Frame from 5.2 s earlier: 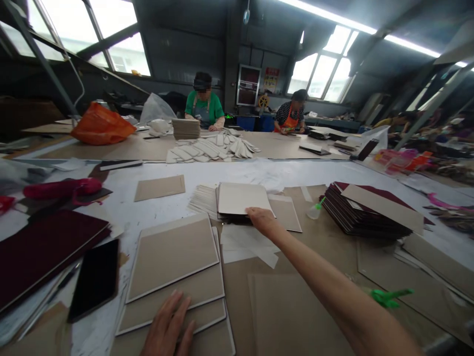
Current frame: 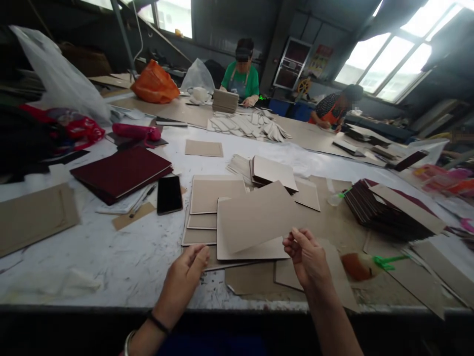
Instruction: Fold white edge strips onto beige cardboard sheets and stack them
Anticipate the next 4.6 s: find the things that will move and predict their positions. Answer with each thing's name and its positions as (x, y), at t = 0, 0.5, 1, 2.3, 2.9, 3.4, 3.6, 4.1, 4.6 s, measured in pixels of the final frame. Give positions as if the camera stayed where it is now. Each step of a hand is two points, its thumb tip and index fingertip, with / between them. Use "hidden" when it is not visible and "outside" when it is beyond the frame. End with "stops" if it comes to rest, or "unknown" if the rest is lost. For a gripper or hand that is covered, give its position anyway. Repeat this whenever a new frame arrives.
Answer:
white-faced cover board: (250, 249) (250, 249) (250, 249) (254, 228) (260, 227) (262, 228) (262, 226) (276, 226) (324, 254)
beige cardboard sheet with pale strip: (259, 217) (252, 222) (251, 224) (250, 229) (249, 230) (250, 232) (250, 232) (260, 232) (303, 254)
left hand: (207, 250)/(207, 250) (222, 244)/(221, 247) (221, 245)/(219, 248) (222, 243)/(217, 245) (225, 241)/(223, 245) (224, 244)/(224, 245) (226, 243)/(222, 242) (237, 241)/(230, 241) (280, 255)/(276, 258)
right hand: (292, 229)/(296, 236) (279, 241)/(283, 247) (276, 243)/(279, 253) (274, 249)/(277, 260) (275, 250)/(277, 261) (288, 249)/(282, 260) (299, 239)/(295, 247) (300, 237)/(293, 246) (349, 276)/(346, 285)

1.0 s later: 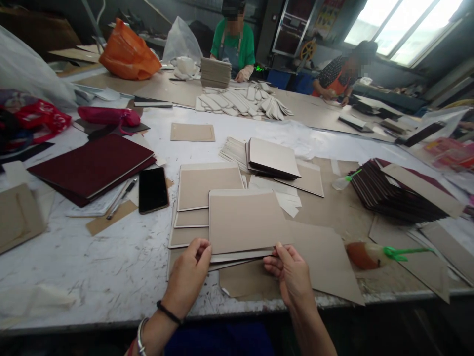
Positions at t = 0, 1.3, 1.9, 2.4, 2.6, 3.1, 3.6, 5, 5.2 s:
white-faced cover board: (243, 255) (248, 233) (255, 230) (258, 232) (258, 229) (275, 231) (335, 257) stops
beige cardboard sheet with pale strip: (247, 221) (245, 225) (245, 226) (246, 229) (246, 228) (257, 230) (306, 249) stops
left hand: (212, 246)/(211, 249) (213, 243)/(209, 245) (217, 242)/(216, 245) (217, 244)/(216, 244) (218, 243)/(215, 241) (229, 244)/(222, 241) (281, 254)/(276, 256) (278, 275)/(275, 257) (279, 276)/(275, 257)
right hand: (275, 242)/(280, 251) (274, 248)/(277, 259) (275, 247)/(277, 259) (290, 246)/(283, 258) (302, 234)/(297, 242) (304, 233)/(295, 242) (357, 270)/(352, 278) (355, 282)/(345, 273) (355, 282)/(344, 273)

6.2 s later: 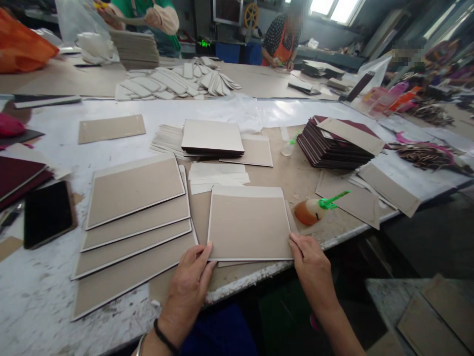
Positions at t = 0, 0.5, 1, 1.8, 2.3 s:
right hand: (292, 243)/(289, 236) (294, 242)/(289, 236) (295, 242)/(290, 237) (295, 254)/(288, 241) (294, 254)/(287, 240)

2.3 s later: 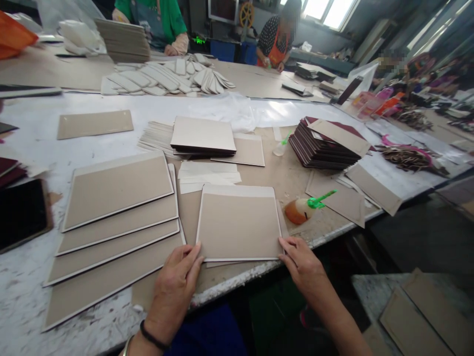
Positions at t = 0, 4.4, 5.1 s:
white-faced cover board: (239, 223) (237, 225) (222, 233)
beige cardboard sheet with pale strip: (239, 223) (237, 225) (222, 233)
left hand: (201, 258)/(202, 244) (203, 228)/(204, 222) (181, 240)/(180, 229)
right hand: (283, 252)/(276, 239) (287, 231)/(279, 227) (278, 247)/(267, 244)

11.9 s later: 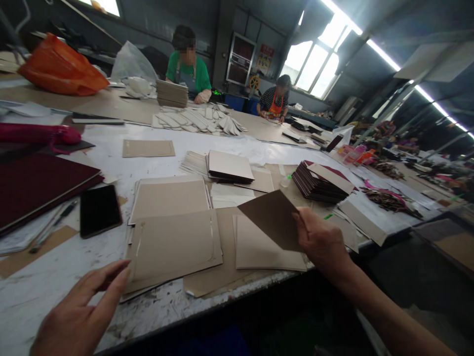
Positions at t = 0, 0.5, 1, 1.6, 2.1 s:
beige cardboard sheet: (274, 220) (218, 264) (181, 224) (175, 233) (177, 231)
left hand: (130, 275)/(128, 263) (178, 261)/(186, 254) (126, 237)/(136, 237) (132, 245)/(122, 264) (128, 244)/(132, 256)
right hand: (293, 216)/(291, 218) (231, 218)/(229, 222) (223, 217)/(230, 232) (214, 222)/(223, 232) (217, 224)/(227, 235)

